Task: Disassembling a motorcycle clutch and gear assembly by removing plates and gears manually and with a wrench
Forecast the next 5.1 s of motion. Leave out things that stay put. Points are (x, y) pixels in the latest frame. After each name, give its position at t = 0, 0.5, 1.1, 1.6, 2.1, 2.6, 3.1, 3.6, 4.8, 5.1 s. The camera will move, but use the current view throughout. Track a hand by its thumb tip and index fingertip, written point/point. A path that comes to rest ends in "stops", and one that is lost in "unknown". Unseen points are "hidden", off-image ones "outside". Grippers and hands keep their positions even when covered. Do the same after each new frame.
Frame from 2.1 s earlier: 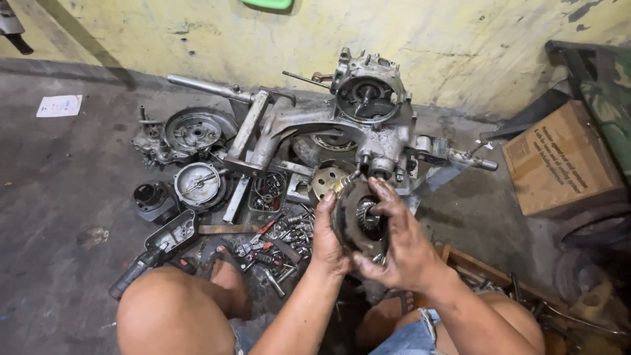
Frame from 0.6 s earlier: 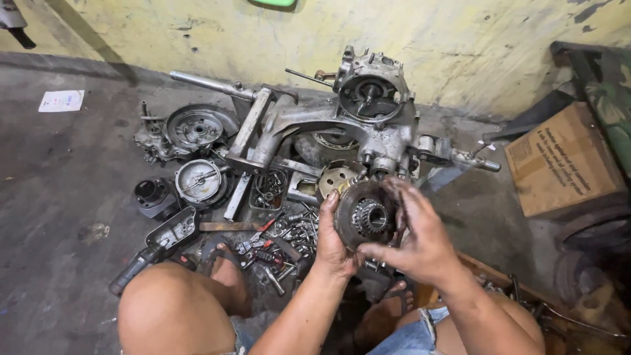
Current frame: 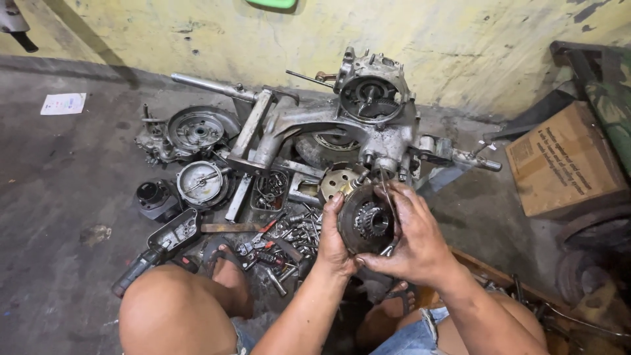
stack of clutch plates: (381, 217) (375, 214) (373, 217) (368, 217) (370, 218) (372, 213) (379, 215) (381, 215) (369, 216) (372, 217)
perforated clutch basket with brass bushing and bolt: (342, 183) (332, 183) (329, 190) (328, 191) (331, 193) (330, 187) (339, 187) (344, 187) stops
left hand: (334, 192)/(363, 191) (339, 196)/(350, 193) (353, 202)/(347, 189) (354, 202)/(341, 191) (365, 206)/(346, 188) (346, 202)/(346, 193) (354, 206)/(358, 198) (353, 203)/(354, 195) (339, 197)/(353, 195) (338, 195)/(353, 192)
right hand: (357, 262)/(377, 192) (355, 256)/(371, 202) (359, 244)/(364, 201) (362, 243)/(361, 205) (365, 243)/(362, 207) (355, 246)/(362, 197) (356, 261)/(373, 190) (356, 260)/(375, 192) (370, 262)/(375, 200) (366, 262)/(379, 193)

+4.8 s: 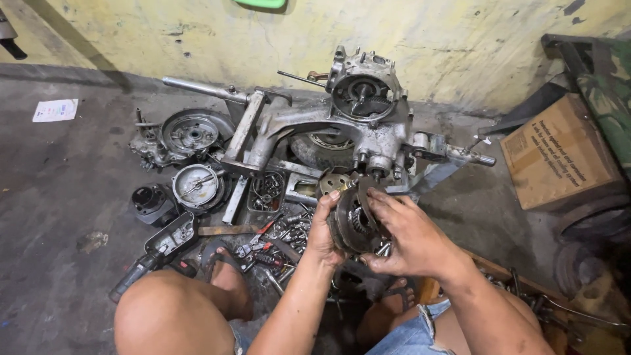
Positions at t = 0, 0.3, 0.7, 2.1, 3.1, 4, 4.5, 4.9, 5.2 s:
clutch hub with gear and steel backing disc: (357, 219) (359, 219) (360, 219) (368, 234) (363, 224) stops
left hand: (332, 197)/(347, 195) (331, 195)/(347, 192) (330, 196)/(343, 194) (352, 199)/(365, 202) (355, 205)/(354, 195) (356, 206)/(353, 195) (354, 208)/(352, 196) (353, 204)/(349, 193) (355, 204)/(347, 193)
right hand: (364, 261)/(367, 199) (361, 261)/(371, 192) (359, 259)/(367, 195) (360, 267)/(368, 190) (357, 245)/(361, 199) (356, 242)/(352, 201) (358, 243)/(354, 200) (361, 243)/(360, 197) (359, 250)/(357, 198)

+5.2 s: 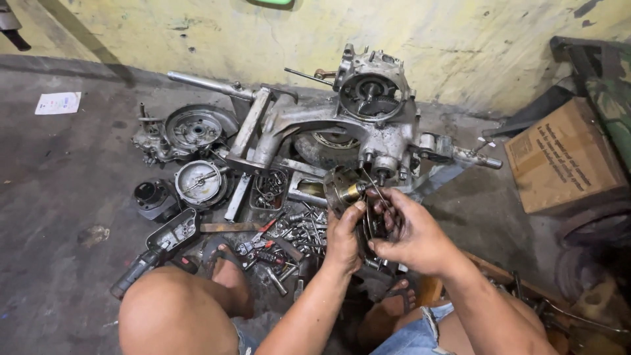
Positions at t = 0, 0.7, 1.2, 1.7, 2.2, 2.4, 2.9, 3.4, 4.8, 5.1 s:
clutch hub with gear and steel backing disc: (369, 227) (365, 219) (369, 229) (365, 226) (361, 221) (361, 221) (359, 224) (351, 223) (349, 212) (350, 213)
stack of clutch plates: (379, 217) (373, 213) (378, 216) (373, 223) (362, 216) (381, 214) (370, 218) (363, 215) (367, 214) (370, 214)
perforated clutch basket with brass bushing and bolt: (344, 190) (338, 191) (344, 194) (341, 189) (339, 177) (342, 178) (346, 181) (342, 181) (322, 189) (323, 189)
left hand: (362, 204)/(354, 192) (366, 202)/(351, 190) (360, 208)/(350, 196) (339, 199)/(355, 193) (328, 200)/(338, 198) (329, 200)/(348, 193) (328, 200)/(347, 196) (333, 202)/(353, 196) (330, 194)/(345, 188) (330, 197)/(345, 189)
right hand: (365, 250)/(364, 198) (369, 244)/(365, 192) (367, 229)/(375, 189) (376, 215)/(373, 180) (365, 255)/(373, 239) (398, 230)/(403, 221) (386, 239)/(389, 224) (362, 251)/(371, 220) (352, 249)/(367, 201) (359, 241)/(370, 198)

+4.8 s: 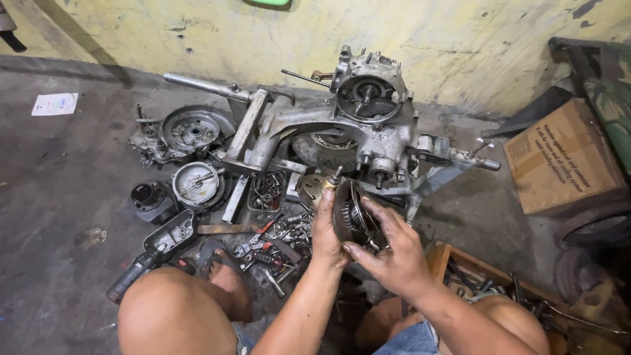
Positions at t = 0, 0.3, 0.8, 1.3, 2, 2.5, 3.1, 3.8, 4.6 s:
clutch hub with gear and steel backing disc: (347, 213) (347, 214) (347, 214) (346, 215) (343, 217) (353, 222) (358, 229) (366, 230) (382, 202)
stack of clutch plates: (365, 215) (367, 215) (362, 215) (357, 216) (354, 215) (365, 224) (370, 230) (369, 230) (391, 203)
perforated clutch basket with brass bushing and bolt: (319, 190) (321, 190) (316, 191) (316, 193) (324, 188) (335, 184) (339, 188) (342, 188) (349, 191)
left hand: (328, 195)/(342, 189) (328, 197)/(343, 190) (329, 199)/(332, 187) (331, 199)/(331, 188) (316, 200)/(337, 192) (336, 194)/(352, 190) (345, 193)/(350, 190) (349, 191)/(359, 189) (342, 186)/(350, 185)
right hand: (349, 249)/(364, 201) (357, 242)/(367, 198) (357, 248)/(366, 199) (359, 244)/(361, 207) (341, 255)/(347, 216) (350, 267)/(364, 184) (356, 268)/(362, 196) (359, 270)/(360, 195) (364, 240)/(381, 174)

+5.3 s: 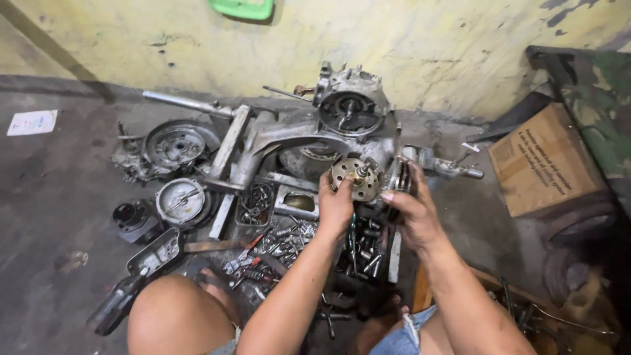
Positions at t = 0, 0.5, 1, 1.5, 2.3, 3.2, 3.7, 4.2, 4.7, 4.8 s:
clutch hub with gear and steel backing disc: (393, 185) (406, 161) (411, 160) (414, 156) (384, 169) (368, 175) (365, 169) (365, 169) (366, 172) (359, 172)
stack of clutch plates: (401, 185) (414, 162) (418, 161) (423, 157) (403, 175) (386, 173) (403, 162) (386, 165) (393, 166) (401, 163)
perforated clutch basket with brass bushing and bolt: (356, 178) (376, 155) (373, 160) (394, 147) hidden (365, 130) stops
left hand: (351, 177)/(337, 170) (362, 156)/(360, 135) (357, 153)/(343, 141) (388, 169)/(390, 113) (394, 210)/(393, 130) (353, 149)/(383, 163) (346, 143)/(374, 151) (371, 161)/(368, 145) (373, 154)/(366, 155) (359, 138)/(369, 145)
right hand: (384, 197)/(394, 159) (403, 156)/(409, 139) (404, 156)/(411, 137) (413, 154)/(413, 129) (402, 168)/(383, 152) (356, 208)/(378, 129) (398, 191)/(402, 120) (368, 189)/(383, 129) (393, 194)/(387, 130) (429, 179)/(396, 119)

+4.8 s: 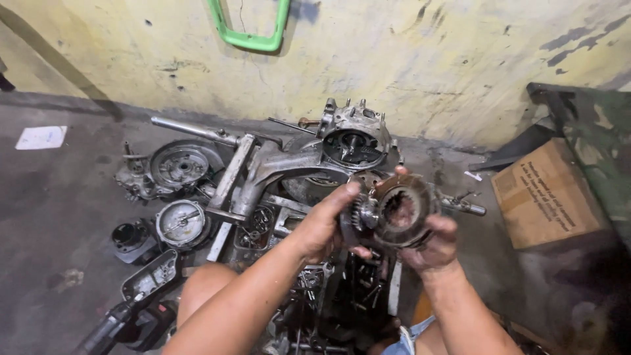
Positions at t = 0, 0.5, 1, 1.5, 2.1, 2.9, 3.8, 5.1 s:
stack of clutch plates: (401, 210) (427, 210) (421, 205) (429, 207) (421, 206) (404, 207) (403, 206) (385, 207)
left hand: (362, 183)/(371, 185) (331, 185)/(372, 186) (320, 180)/(370, 186) (323, 179)/(377, 186) (326, 182)/(369, 185) (315, 181)/(367, 184) (331, 182)/(370, 184) (348, 175)/(362, 190)
right hand: (428, 229)/(398, 165) (478, 227)/(423, 153) (470, 219)/(416, 151) (477, 225)/(423, 153) (464, 224)/(414, 153) (446, 224)/(398, 156) (441, 224)/(397, 158) (389, 239)/(373, 171)

